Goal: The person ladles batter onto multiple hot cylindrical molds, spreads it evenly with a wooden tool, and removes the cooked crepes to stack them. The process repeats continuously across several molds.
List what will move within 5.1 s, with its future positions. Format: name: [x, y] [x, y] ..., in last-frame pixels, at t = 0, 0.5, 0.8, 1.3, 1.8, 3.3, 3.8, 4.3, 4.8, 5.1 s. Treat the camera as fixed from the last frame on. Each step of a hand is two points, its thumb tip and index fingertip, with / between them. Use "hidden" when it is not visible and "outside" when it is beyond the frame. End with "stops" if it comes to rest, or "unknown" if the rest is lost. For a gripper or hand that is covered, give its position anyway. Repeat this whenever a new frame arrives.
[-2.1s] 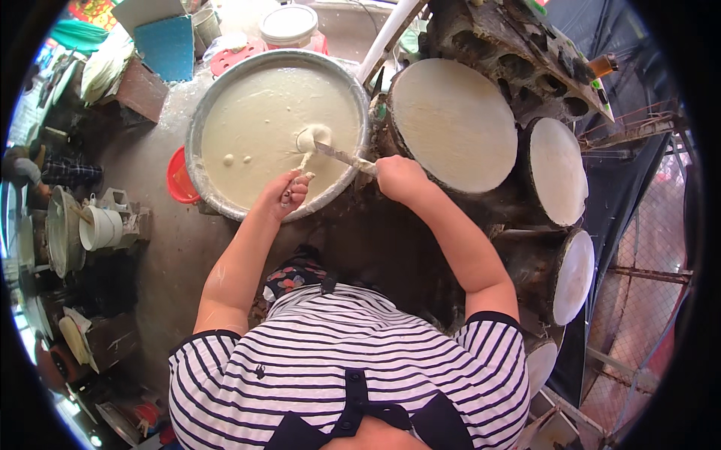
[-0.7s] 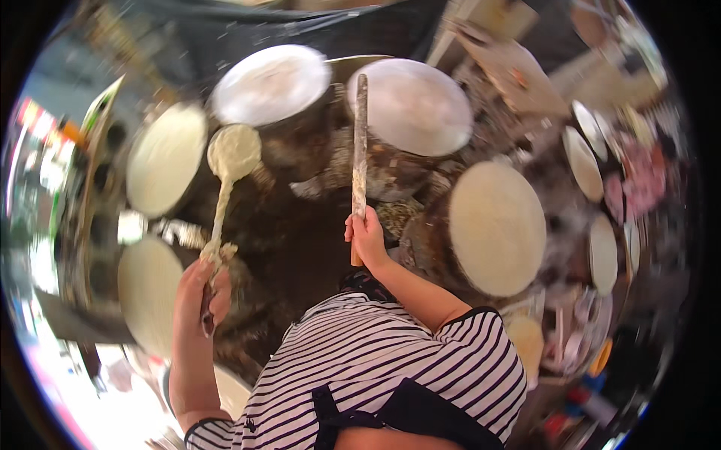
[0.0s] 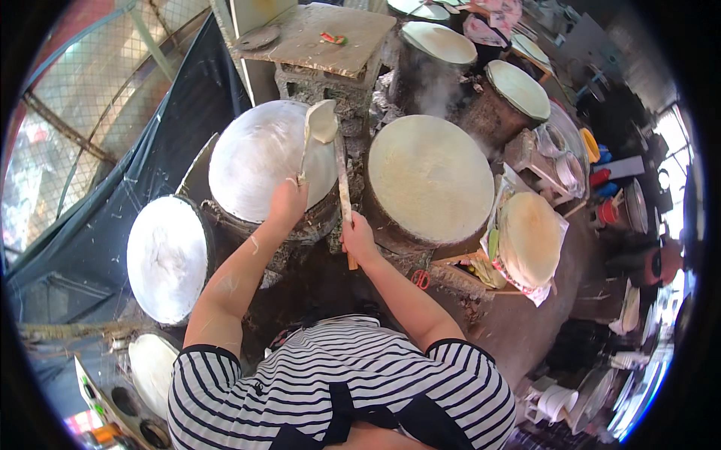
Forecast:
metal ladle: [308, 142] [280, 132] [275, 125] [255, 115] [240, 119] [207, 160] [206, 164] [190, 184] [181, 194] [183, 206]
long spatula with wooden handle: [344, 191] [333, 180] [325, 167] [327, 160] [300, 152] [293, 140] [278, 168] [272, 165] [277, 161] [263, 156]
left hand: [307, 181]/[297, 183] [276, 180]/[268, 167] [274, 175]/[265, 160] [265, 164]/[256, 153] [257, 162]/[259, 166] [233, 201]/[238, 208] [233, 201]/[239, 210] [218, 219]/[225, 226] [210, 228]/[218, 234] [213, 240]/[222, 247]
right hand: [345, 221]/[343, 221] [333, 207]/[336, 196] [326, 194]/[328, 186] [327, 185]/[328, 180] [306, 183]/[309, 176] [307, 162]/[307, 162] [309, 187]/[305, 184] [311, 173]/[306, 173] [322, 151]/[315, 154] [306, 143]/[296, 146]

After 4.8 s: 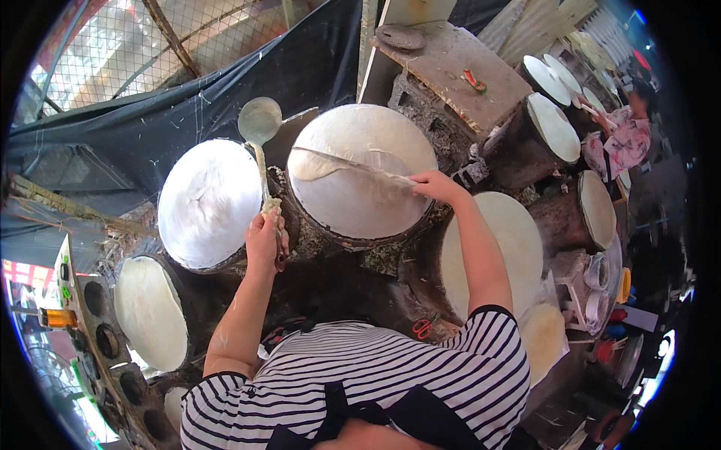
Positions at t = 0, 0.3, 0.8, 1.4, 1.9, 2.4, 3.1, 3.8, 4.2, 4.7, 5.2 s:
metal ladle: [260, 159] [258, 173] [250, 178] [249, 169] [262, 177] [273, 192] [301, 201] [288, 186] [267, 180] [293, 175] [315, 182]
long spatula with wooden handle: [366, 170] [355, 157] [316, 202] [301, 215] [321, 234] [344, 243] [343, 250] [389, 231] [424, 186] [416, 207] [398, 214]
left hand: [275, 208]/[279, 218] [273, 223]/[278, 233] [258, 226]/[261, 236] [249, 222]/[252, 228] [260, 227]/[263, 232] [271, 240]/[274, 246] [298, 248]/[303, 257] [284, 232]/[286, 243] [264, 227]/[267, 239] [284, 222]/[290, 226] [303, 227]/[303, 238]
right hand: [413, 186]/[404, 184] [402, 168]/[390, 165] [318, 233]/[318, 237] [296, 230]/[284, 237] [318, 245]/[306, 256] [338, 253]/[332, 266] [345, 273]/[346, 279] [388, 256]/[391, 258] [424, 219]/[428, 227] [409, 232]/[421, 216] [384, 244]/[400, 229]

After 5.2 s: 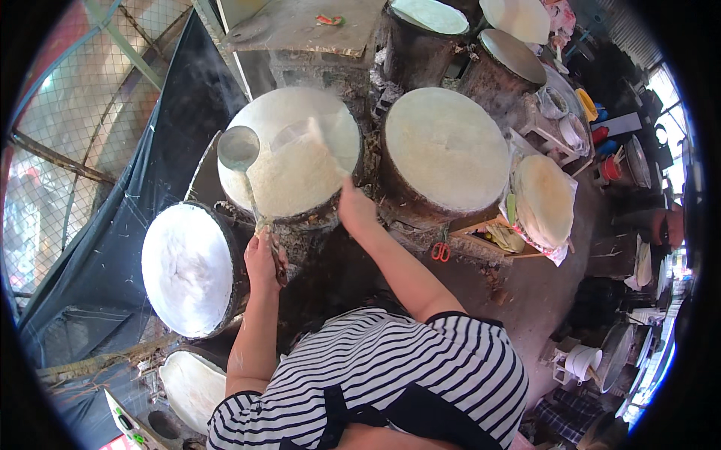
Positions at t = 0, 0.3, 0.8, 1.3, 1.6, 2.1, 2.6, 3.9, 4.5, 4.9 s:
metal ladle: [248, 186] [249, 186] [247, 186] [252, 154] [254, 174] [214, 171] [208, 288] outside outside outside
long spatula with wooden handle: [337, 164] [345, 169] [320, 166] [330, 190] [281, 205] [332, 155] [294, 145] outside [476, 443] [490, 439]
thin round crepe: [193, 389] [193, 389] [193, 389] [193, 389] [193, 389] [193, 389] [193, 389] [212, 401] outside outside
left hand: [265, 228]/[272, 238] [266, 229]/[275, 240] [267, 227]/[275, 239] [263, 197]/[251, 188] [267, 210]/[268, 211] [204, 209]/[207, 219] [220, 311]/[239, 293] outside [484, 448]/[479, 448] [499, 446]/[495, 446]
right hand: [344, 197]/[348, 176] [358, 212]/[360, 189] [339, 198]/[335, 175] [337, 219]/[340, 199] [283, 225]/[282, 210] [360, 179]/[349, 164] [326, 173]/[317, 149] [163, 383]/[159, 376] outside outside

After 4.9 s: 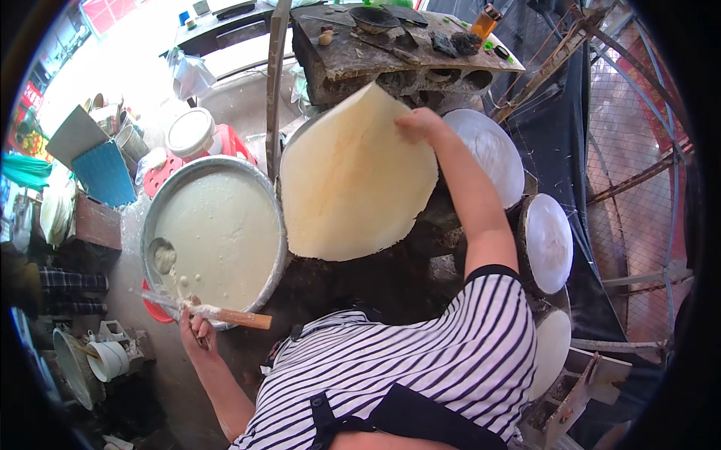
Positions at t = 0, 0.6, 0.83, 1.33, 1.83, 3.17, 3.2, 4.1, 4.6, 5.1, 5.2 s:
metal ladle: [175, 281] [189, 262] [182, 261] [183, 248] [200, 243] [215, 268] [209, 269] [205, 287] [220, 280] [247, 298] [244, 296]
long spatula with wooden handle: [205, 312] [218, 294] [211, 293] [196, 282] [202, 261] [218, 276] [213, 277] [247, 308] [519, 253] [530, 233] [537, 227]
thin round crepe: [356, 177] [352, 175] [350, 176] [322, 188] outside outside outside hidden hidden hidden hidden
thin round crepe: [343, 173] [349, 178] [351, 180] [316, 203] [320, 425] outside outside hidden hidden hidden hidden
left hand: [182, 308]/[186, 304] [195, 293]/[198, 287] [190, 291]/[194, 285] [182, 274]/[189, 271] [191, 250]/[202, 250] [208, 267]/[216, 267] [205, 268]/[213, 267] [203, 304]/[214, 300] [220, 290]/[233, 282] [247, 308]/[257, 296] [246, 304]/[254, 292]
right hand: [396, 122]/[400, 131] [392, 131]/[397, 126] [395, 128]/[399, 118] [377, 160]/[382, 155] outside/[363, 448] outside outside [258, 329]/[257, 329] [500, 260]/[500, 264] [527, 253]/[525, 253] [538, 245]/[536, 245]

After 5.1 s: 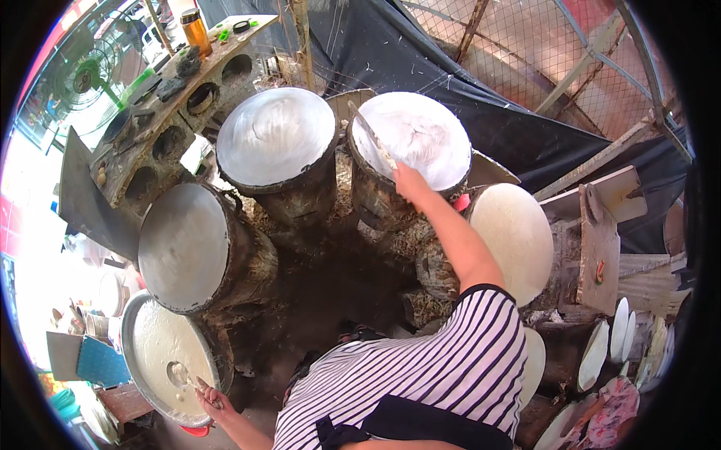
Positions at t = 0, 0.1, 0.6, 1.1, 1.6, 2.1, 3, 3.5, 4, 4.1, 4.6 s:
metal ladle: [190, 384] [189, 383] [181, 374] [186, 385] [186, 386] [188, 357] [143, 391] [234, 213] [459, 137] [456, 143] [439, 124]
long spatula with wooden handle: [383, 151] [390, 138] [468, 161] [255, 227] [182, 346] [191, 341] [146, 290] [379, 194] [462, 201] [459, 200] [444, 182]
left hand: [194, 390]/[197, 377] [193, 388]/[195, 376] [185, 382]/[188, 371] [199, 393]/[202, 394] [205, 388]/[211, 391] [199, 359]/[203, 362] [153, 406]/[157, 403] [208, 258]/[213, 272] [448, 158]/[442, 165] [445, 166]/[438, 170] [412, 153]/[412, 140]
right hand: [395, 172]/[397, 173] [406, 153]/[407, 153] [455, 169]/[450, 174] [291, 255]/[285, 253] [188, 331]/[191, 327] [200, 330]/[204, 327] [167, 287]/[156, 285] [367, 236]/[363, 229] [452, 225]/[449, 225] [448, 224]/[446, 224] [435, 200]/[437, 196]

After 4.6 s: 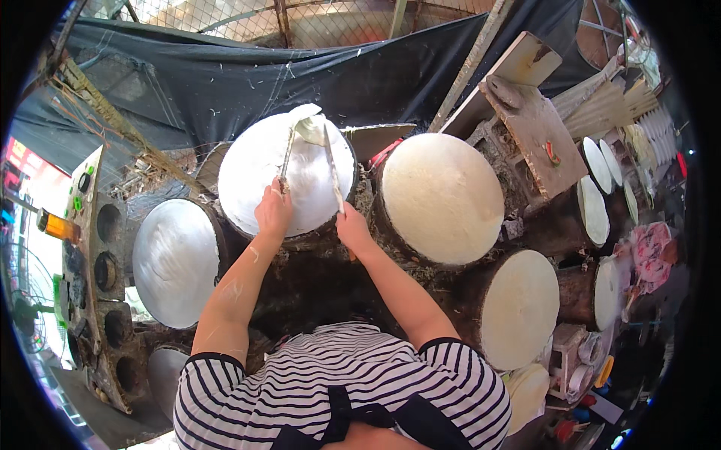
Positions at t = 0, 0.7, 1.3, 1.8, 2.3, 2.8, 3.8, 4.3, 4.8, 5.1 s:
metal ladle: [291, 143] [256, 129] [237, 145] [224, 159] [218, 171] [211, 178] [191, 205] [192, 223] [186, 240] [187, 251]
long spatula with wooden handle: [337, 189] [312, 163] [322, 160] [304, 158] [294, 156] [285, 179] [288, 172] [299, 178] [238, 237] [260, 263]
left hand: [288, 192]/[279, 179] [272, 183]/[261, 172] [262, 184]/[265, 189] [246, 195]/[250, 202] [240, 204]/[246, 209] [235, 209]/[243, 212] [216, 239]/[224, 243] [218, 258]/[227, 264] [207, 276]/[215, 282] [207, 288]/[214, 295]
right hand: [341, 213]/[340, 207] [325, 191]/[324, 187] [332, 190]/[331, 183] [318, 185]/[318, 179] [315, 175]/[314, 173] [320, 197]/[312, 188] [333, 162]/[325, 162] [342, 159]/[334, 154] [240, 254]/[238, 263] [263, 281]/[258, 292]

